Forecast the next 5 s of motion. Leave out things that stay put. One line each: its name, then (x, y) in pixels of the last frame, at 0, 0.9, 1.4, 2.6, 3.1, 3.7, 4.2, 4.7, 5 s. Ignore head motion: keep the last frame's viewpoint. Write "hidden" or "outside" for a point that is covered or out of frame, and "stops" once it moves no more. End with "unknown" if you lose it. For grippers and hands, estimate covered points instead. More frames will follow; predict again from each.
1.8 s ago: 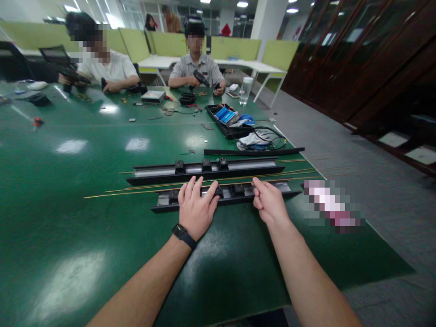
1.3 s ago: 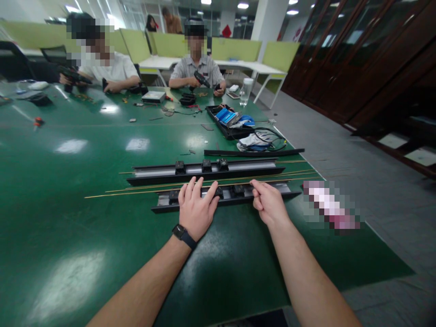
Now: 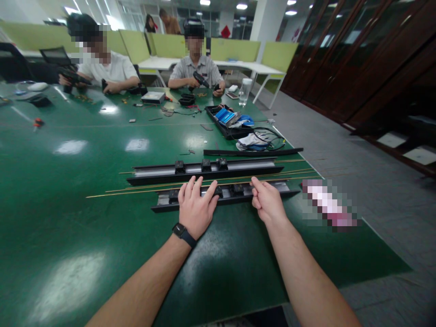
long thin brass rod: (222, 184) (226, 184) (226, 184) (225, 184) (224, 184) (220, 185) (217, 185) (214, 184) (213, 185)

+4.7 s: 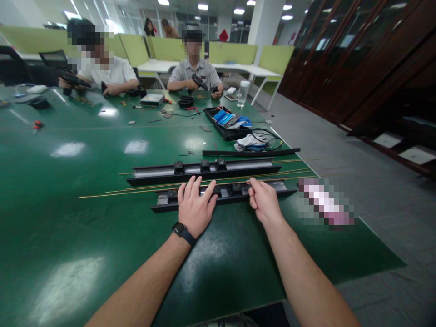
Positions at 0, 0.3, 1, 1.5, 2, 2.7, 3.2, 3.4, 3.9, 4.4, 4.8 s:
long thin brass rod: (213, 184) (212, 185) (209, 185) (206, 185) (204, 185) (202, 186) (199, 186) (200, 187) (198, 186) (196, 186) (194, 186)

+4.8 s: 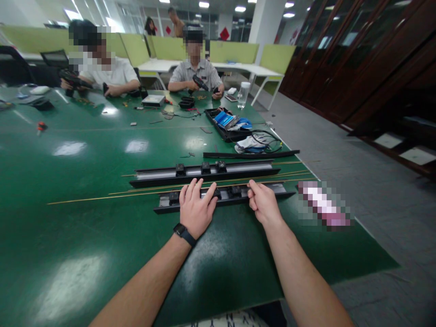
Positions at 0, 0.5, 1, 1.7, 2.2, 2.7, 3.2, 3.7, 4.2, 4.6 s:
long thin brass rod: (195, 188) (191, 189) (189, 189) (186, 189) (183, 190) (179, 190) (176, 190) (173, 191) stops

